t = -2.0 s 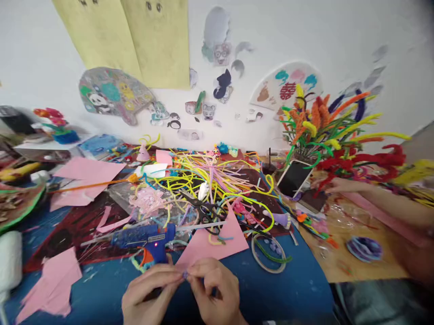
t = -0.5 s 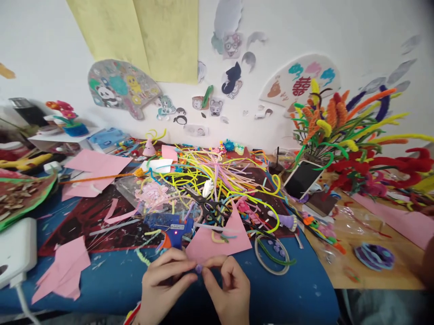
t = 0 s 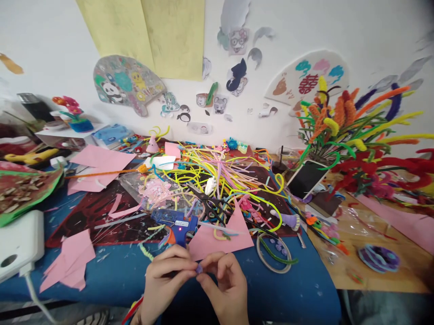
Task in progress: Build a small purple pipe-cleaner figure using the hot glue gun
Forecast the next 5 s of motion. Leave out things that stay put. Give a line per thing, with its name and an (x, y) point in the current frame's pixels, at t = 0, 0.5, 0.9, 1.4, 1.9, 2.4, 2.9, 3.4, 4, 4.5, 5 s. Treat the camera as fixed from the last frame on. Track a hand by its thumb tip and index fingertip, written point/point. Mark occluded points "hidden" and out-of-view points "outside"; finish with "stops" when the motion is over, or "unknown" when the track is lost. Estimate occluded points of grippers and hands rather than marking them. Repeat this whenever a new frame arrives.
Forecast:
small purple pipe-cleaner coil: (199, 269) (202, 272) (202, 274) (202, 273) (199, 276) (198, 282) (202, 278) (241, 252) stops
left hand: (197, 267)/(199, 269) (200, 271)/(204, 269) (201, 276)/(204, 273) (200, 273)/(204, 273) (197, 274)/(199, 277) (198, 283)/(198, 284) (199, 281)/(202, 281) (184, 291)/(194, 294) (180, 268)/(186, 290) (185, 271)/(188, 292) (191, 273)/(195, 287)
right hand: (202, 275)/(218, 280) (206, 274)/(214, 282) (206, 273)/(220, 291) (205, 271)/(223, 281) (205, 276)/(219, 285) (205, 281)/(218, 292) (204, 282)/(216, 284) (244, 252)/(249, 258) (280, 248)/(281, 247) (270, 242)/(275, 244) (277, 245)/(279, 249)

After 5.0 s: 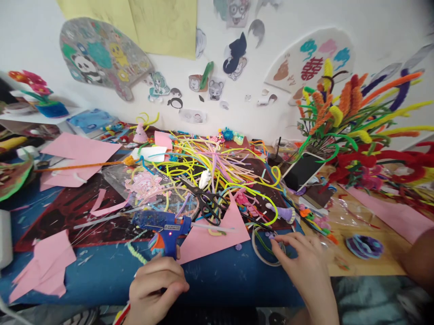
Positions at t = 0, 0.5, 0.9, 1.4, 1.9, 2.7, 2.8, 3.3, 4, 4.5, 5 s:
blue hot glue gun: (165, 224) (165, 224) (164, 240) (197, 244) (200, 258) (191, 261) (189, 262) (183, 237) (157, 227) stops
purple pipe-cleaner figure: (269, 236) (202, 288) (196, 297) (163, 288) (145, 257) (138, 263) (136, 262) (154, 273) (182, 289) (185, 283) (186, 287)
small purple pipe-cleaner coil: hidden hidden hidden hidden hidden hidden hidden hidden hidden (277, 236) (196, 288)
left hand: (183, 280)/(187, 293) (197, 282)/(206, 277) (191, 300)/(197, 296) (168, 294)/(167, 284) (145, 256)/(143, 258) (138, 260)/(135, 263) (135, 261)/(130, 265) outside (179, 284)/(184, 289) (183, 280)/(188, 282) (187, 289)/(189, 289)
right hand: (273, 241)/(274, 244) (205, 285)/(206, 289) (193, 289)/(190, 267) (193, 255)/(179, 258) (197, 267)/(180, 280) (182, 270)/(178, 283) (180, 272)/(179, 282) (186, 250)/(174, 246) (284, 243)/(280, 241) (281, 238)/(276, 238) (192, 292)/(193, 294)

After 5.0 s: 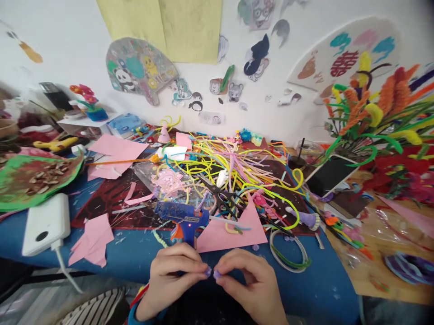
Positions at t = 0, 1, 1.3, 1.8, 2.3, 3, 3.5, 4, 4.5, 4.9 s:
blue hot glue gun: (184, 217) (184, 217) (184, 217) (196, 224) (223, 240) (218, 253) (217, 253) (213, 254) (217, 232) (194, 225)
purple pipe-cleaner figure: (208, 272) (204, 276) (205, 271) (215, 300) (172, 262) (165, 249) (165, 249) (162, 250) (171, 285) (202, 306)
small purple pipe-cleaner coil: (217, 274) (207, 278) hidden hidden hidden hidden hidden hidden hidden hidden
left hand: (209, 273)/(210, 273) (204, 279)/(205, 275) (204, 271)/(205, 269) (215, 302)/(216, 299) (171, 259)/(170, 263) (162, 248)/(161, 249) (161, 249)/(161, 248) (157, 245)/(157, 250) (169, 282)/(173, 283) (201, 305)/(205, 302)
right hand: (213, 277)/(214, 278) (207, 276)/(204, 279) (209, 271)/(206, 273) (208, 251)/(193, 239) (226, 254)/(204, 255) (228, 265)/(200, 275) (227, 264)/(204, 275) (217, 262)/(201, 273) (222, 239)/(200, 244) (203, 231)/(182, 232)

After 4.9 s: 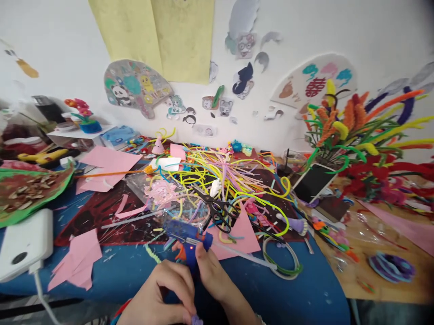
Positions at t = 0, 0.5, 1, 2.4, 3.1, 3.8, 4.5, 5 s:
blue hot glue gun: (189, 236) (169, 228) stops
purple pipe-cleaner figure: (197, 320) (186, 291) (190, 287) (186, 288) (188, 290) (206, 286) (215, 286) (213, 285)
small purple pipe-cleaner coil: hidden (280, 245) hidden (189, 287) hidden hidden hidden hidden
left hand: (196, 319)/(199, 316) (180, 285)/(181, 291) (185, 282)/(186, 288) (186, 287)/(187, 289) (187, 287)/(189, 289) (201, 286)/(201, 288) (211, 297)/(209, 285) (209, 284)/(209, 288)
right hand: (197, 241)/(176, 244) (277, 256)/(274, 257) (277, 242)/(276, 245) (200, 286)/(191, 288) (201, 287)/(191, 290) (202, 300)/(213, 275) (218, 294)/(227, 276) (217, 286)/(222, 277)

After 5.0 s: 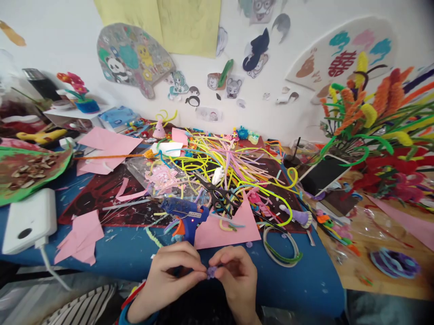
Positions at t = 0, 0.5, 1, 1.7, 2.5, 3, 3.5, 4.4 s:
blue hot glue gun: (187, 212) (187, 212) (187, 212) (200, 223) (202, 256) (198, 257) (199, 255) (202, 234)
purple pipe-cleaner figure: (212, 272) (212, 266) (208, 268) (209, 299) (157, 235) (155, 234) (155, 236) (164, 280)
left hand: (208, 271)/(207, 274) (212, 274)/(209, 264) (207, 270)/(206, 267) (207, 305)/(208, 297) (151, 240)/(150, 242) (149, 240)/(149, 240) (149, 240)/(149, 242) (163, 272)/(163, 279)
right hand: (216, 274)/(221, 264) (220, 258)/(225, 260) (233, 251)/(230, 257) (198, 232)/(184, 236) (186, 255)/(188, 262) (183, 253)/(185, 263) (186, 252)/(186, 262) (193, 239)/(187, 250)

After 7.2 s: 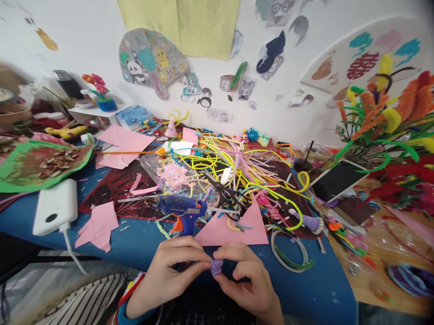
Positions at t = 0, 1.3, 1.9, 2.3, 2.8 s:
purple pipe-cleaner figure: (216, 266) (214, 266) (209, 258) (208, 257) (209, 263)
left hand: (208, 260)/(214, 266) (206, 259)/(210, 266) (201, 252)/(204, 260) (201, 250)/(205, 258) (203, 256)/(205, 262)
right hand: (220, 271)/(230, 281) (229, 270)/(238, 270) (294, 237)/(299, 245) (290, 236)/(291, 245) (247, 241)/(238, 236)

